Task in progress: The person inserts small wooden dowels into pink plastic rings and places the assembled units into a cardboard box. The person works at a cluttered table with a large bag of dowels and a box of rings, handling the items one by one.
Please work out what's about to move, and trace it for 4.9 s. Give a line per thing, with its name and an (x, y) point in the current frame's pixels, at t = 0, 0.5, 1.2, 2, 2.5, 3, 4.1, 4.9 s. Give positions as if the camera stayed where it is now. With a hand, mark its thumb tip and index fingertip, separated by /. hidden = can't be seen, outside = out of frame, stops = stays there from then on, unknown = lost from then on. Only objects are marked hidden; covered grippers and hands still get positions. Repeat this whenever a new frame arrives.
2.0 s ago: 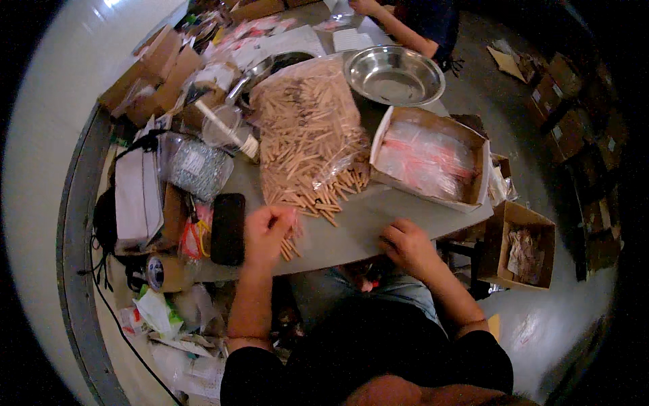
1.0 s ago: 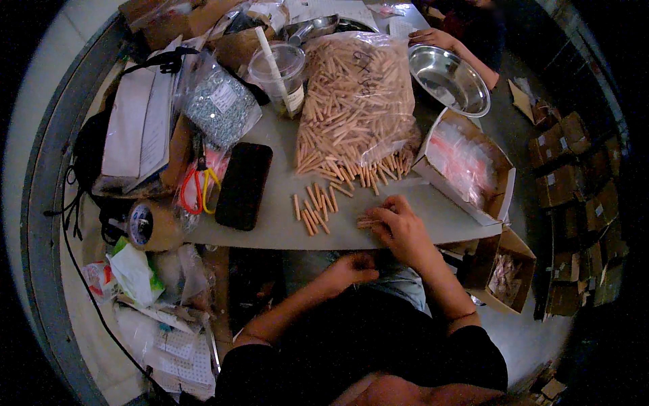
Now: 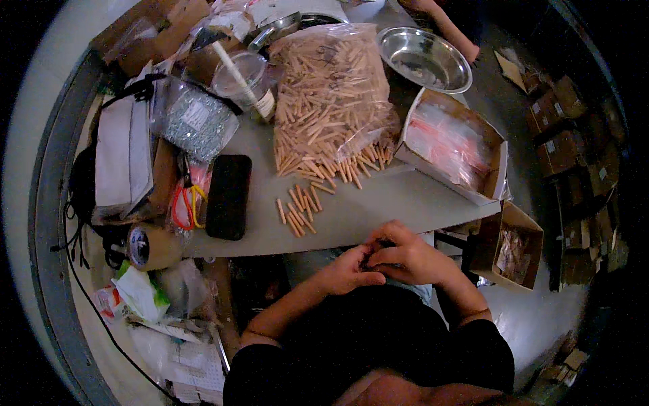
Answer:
small clear zip bag: (367, 262) (392, 248) (484, 225) hidden hidden hidden hidden hidden
small clear zip bag: hidden hidden hidden (422, 96) (277, 221) (326, 271) hidden hidden
small bunch of wooden dowels: (297, 221) (297, 221) (297, 221) (297, 221) (297, 221) (292, 220) (352, 222) hidden
left hand: (382, 277)/(387, 253) (390, 242)/(388, 237) (433, 163)/(433, 157) (422, 98)/(417, 95) (266, 204)/(268, 208) (319, 281)/(318, 281) (372, 265)/(367, 265) (377, 273)/(386, 252)
right hand: (382, 267)/(375, 262) (400, 248)/(402, 239) (491, 233)/(495, 237) (470, 222)/(476, 221) (351, 236)/(348, 226) (303, 231)/(305, 218) (366, 229)/(359, 211) (374, 269)/(364, 262)

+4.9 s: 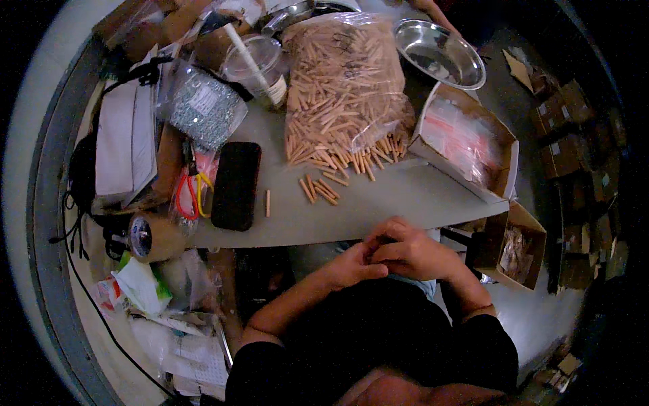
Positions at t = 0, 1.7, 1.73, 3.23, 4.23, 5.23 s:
small clear zip bag: hidden hidden hidden (431, 224) (354, 269) (356, 260)
small bunch of wooden dowels: (318, 190) (318, 190) (318, 190) (318, 190) (307, 191) (326, 212)
left hand: (388, 268)/(396, 247) (436, 119)/(432, 119) (439, 120)/(436, 120) (433, 209)/(424, 215) (347, 277)/(343, 276) (348, 265)/(349, 254)
right hand: (385, 264)/(375, 257) (497, 238)/(502, 235) (494, 237)/(500, 234) (391, 229)/(390, 220) (317, 200)/(315, 184) (336, 218)/(337, 197)

